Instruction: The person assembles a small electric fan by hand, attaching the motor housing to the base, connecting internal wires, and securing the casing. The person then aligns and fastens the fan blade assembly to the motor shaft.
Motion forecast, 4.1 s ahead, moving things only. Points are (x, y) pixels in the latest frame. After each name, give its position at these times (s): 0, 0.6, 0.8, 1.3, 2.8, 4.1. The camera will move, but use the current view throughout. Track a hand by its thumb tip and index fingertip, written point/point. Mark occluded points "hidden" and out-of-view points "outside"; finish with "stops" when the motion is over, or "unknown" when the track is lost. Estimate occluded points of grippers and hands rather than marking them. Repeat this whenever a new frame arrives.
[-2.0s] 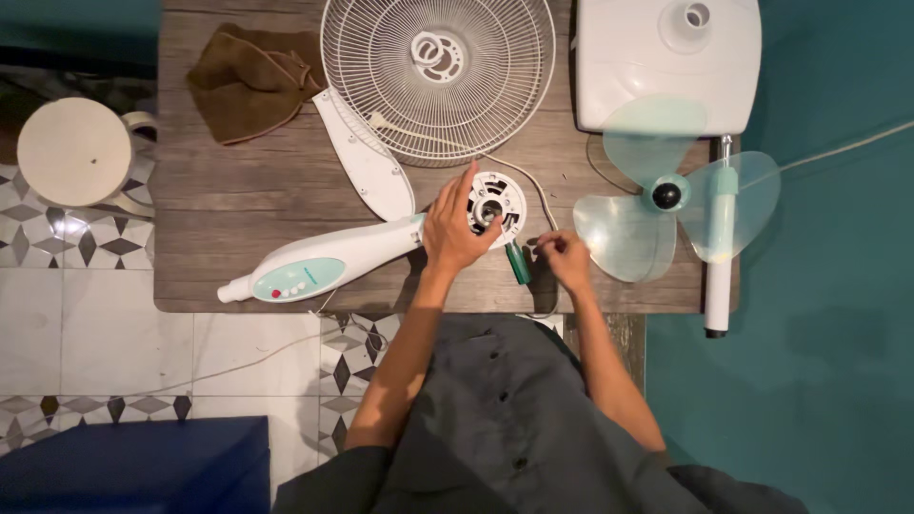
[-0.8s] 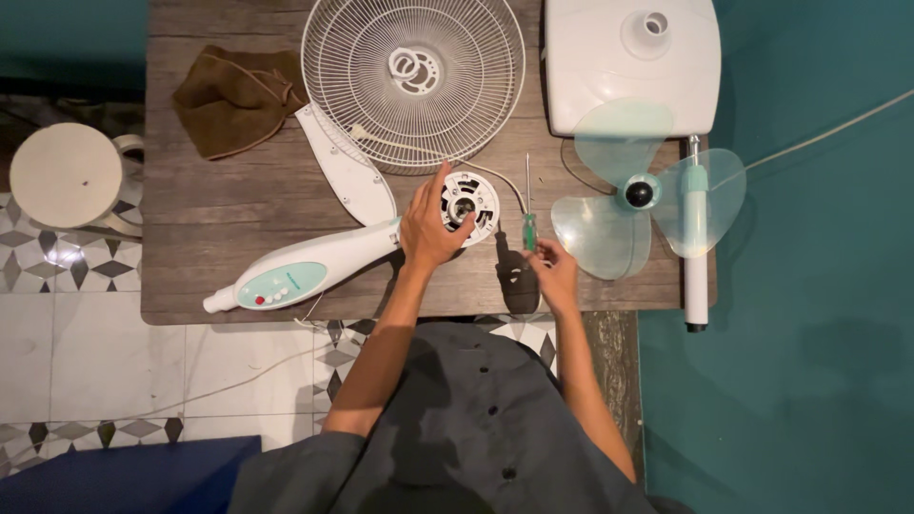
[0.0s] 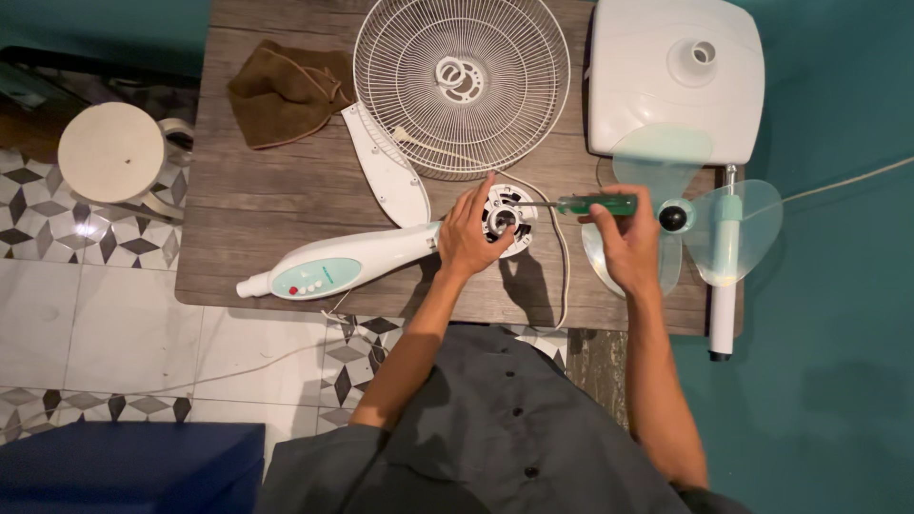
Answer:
green-handled screwdriver: (574, 204) (559, 200) (556, 200) (550, 200) (515, 187) (512, 190)
right hand: (595, 207)/(605, 192) (563, 209)/(577, 189) (561, 208)/(575, 190) (553, 208)/(567, 187) (515, 202)/(526, 176) (510, 202)/(528, 179)

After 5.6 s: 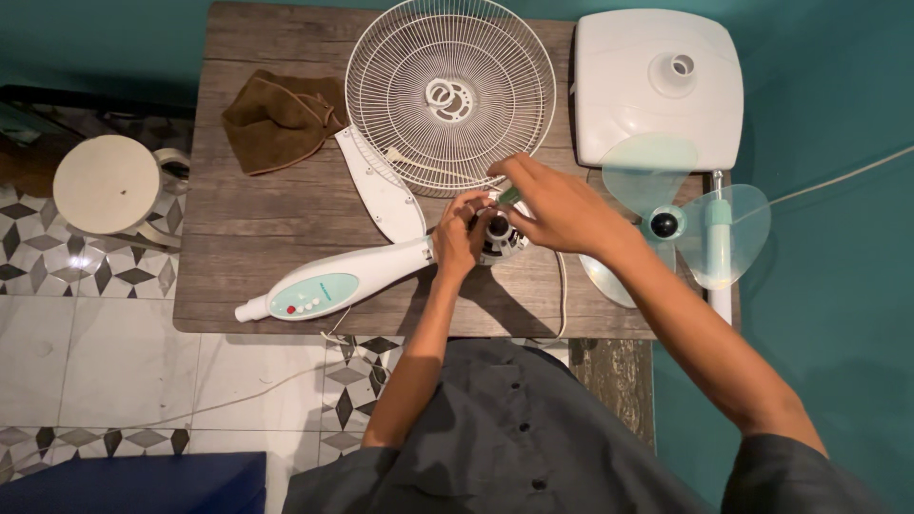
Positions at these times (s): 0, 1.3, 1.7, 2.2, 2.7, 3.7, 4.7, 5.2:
white fan body with motor housing: (391, 261) (389, 261) (381, 260) (377, 263) stops
right hand: (501, 212)/(496, 173) (493, 194)/(524, 171) (492, 208)/(495, 168) (499, 209)/(523, 190) (488, 218)/(498, 173) (489, 206)/(532, 196) (497, 222)/(505, 194) (495, 228)/(499, 187)

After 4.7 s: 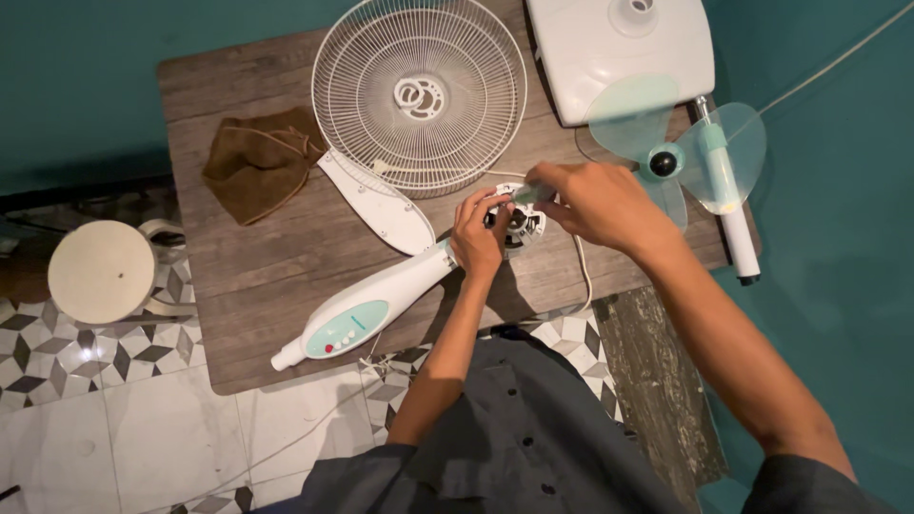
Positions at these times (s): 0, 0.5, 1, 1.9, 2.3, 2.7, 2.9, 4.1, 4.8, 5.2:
green-handled screwdriver: (530, 193) (529, 192) (534, 185) (525, 192) (519, 191) (524, 188) (518, 193) (523, 188) (516, 187) (507, 194)
right hand: (536, 209)/(537, 180) (537, 216)/(530, 175) (525, 198)/(559, 175) (532, 202)/(543, 175) (527, 196)/(532, 168) (524, 203)/(542, 166) (535, 196)/(529, 172) (525, 206)/(545, 164) (516, 198)/(543, 172) (506, 212)/(517, 180)

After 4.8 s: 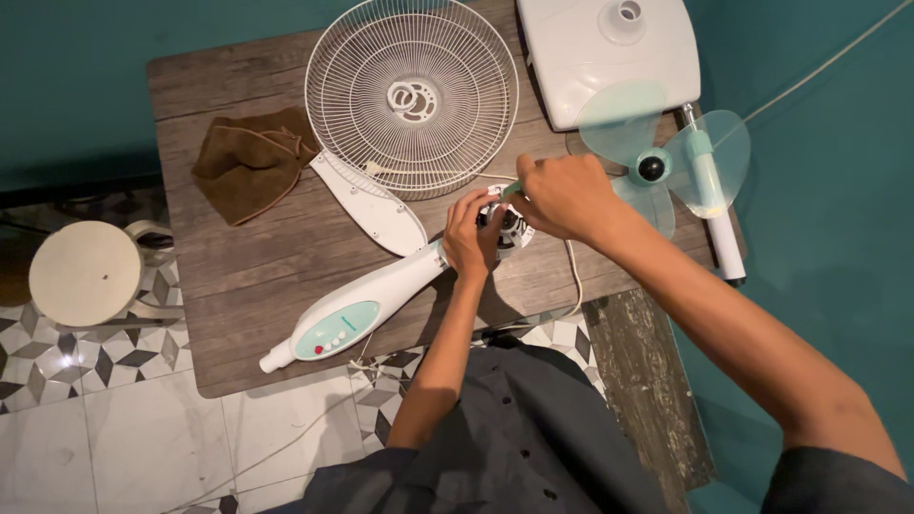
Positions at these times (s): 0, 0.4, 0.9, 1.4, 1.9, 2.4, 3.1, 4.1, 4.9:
green-handled screwdriver: (513, 190) (503, 197) (504, 190) (500, 185) (498, 194) (499, 190) (500, 204) (512, 191) (505, 189)
right hand: (512, 201)/(539, 176) (503, 214)/(513, 183) (502, 191)/(523, 171) (501, 193)/(523, 170) (516, 201)/(505, 173) (502, 195)/(522, 171) (511, 212)/(504, 195) (507, 208)/(510, 186) (501, 201)/(508, 187)

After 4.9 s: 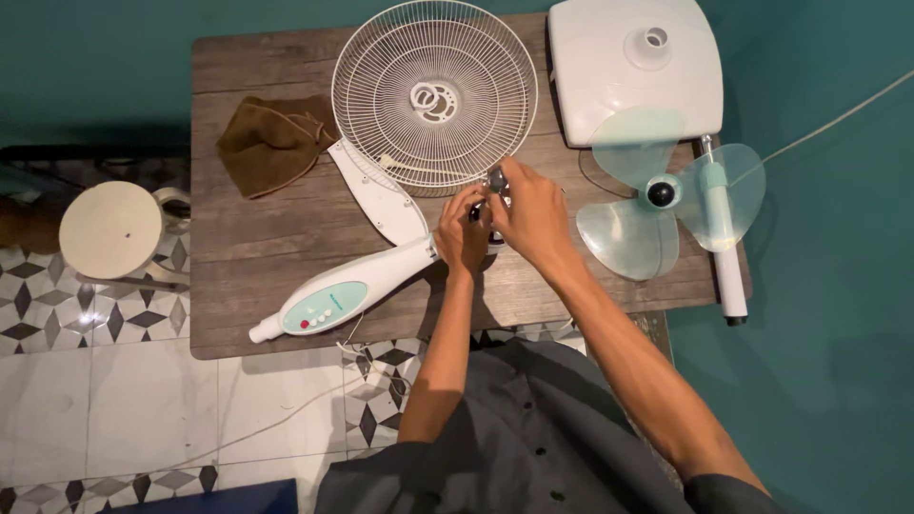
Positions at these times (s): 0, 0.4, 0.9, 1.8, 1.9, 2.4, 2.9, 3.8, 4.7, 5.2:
green-handled screwdriver: (496, 181) (471, 194) (449, 205) (456, 187) (458, 188) (455, 184) (439, 134) (568, 202) (575, 176) (576, 185)
left hand: (488, 206)/(482, 201) (494, 207)/(483, 199) (491, 210)/(482, 200) (491, 209)/(485, 202) (489, 209)/(485, 203) (492, 213)/(484, 195) (495, 211)/(484, 195) (482, 208)/(486, 194) (512, 233)/(494, 194) (510, 230)/(492, 194)
right hand: (491, 193)/(499, 179) (498, 191)/(489, 168) (499, 204)/(499, 190) (497, 212)/(507, 189) (497, 213)/(509, 191) (496, 210)/(511, 192) (496, 205)/(516, 186) (587, 259)/(589, 248) (574, 244)/(589, 226) (573, 252)/(590, 232)

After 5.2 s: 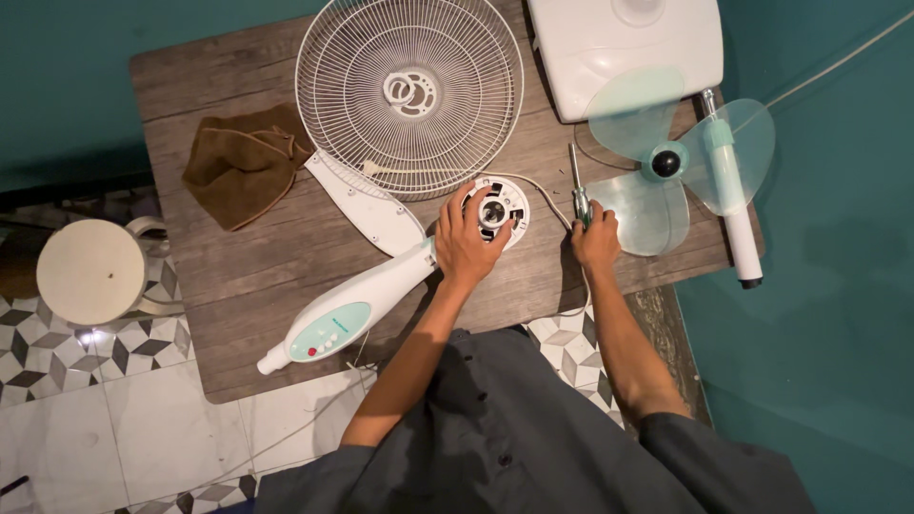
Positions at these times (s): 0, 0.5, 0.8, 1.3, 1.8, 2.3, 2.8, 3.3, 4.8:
green-handled screwdriver: (578, 194) (591, 219) stops
white fan body with motor housing: (397, 276) (389, 283) (382, 293) (387, 291) (413, 302) (449, 294) (462, 292) (468, 295) (424, 262)
left hand: (509, 225)/(485, 189) (501, 248)/(460, 182) (457, 275)/(426, 214) (451, 276)/(449, 239) (489, 304)/(487, 274) (506, 283)/(514, 278) (509, 280)/(514, 266) (505, 278)/(509, 267) (475, 247)/(475, 228)
right hand: (576, 223)/(592, 201) (550, 234)/(565, 212) (533, 247)/(550, 225) (533, 257)/(550, 233) (563, 254)/(553, 249) (626, 259)/(595, 237) (589, 273)/(594, 245) (574, 263)/(588, 241) (504, 189)/(537, 161)

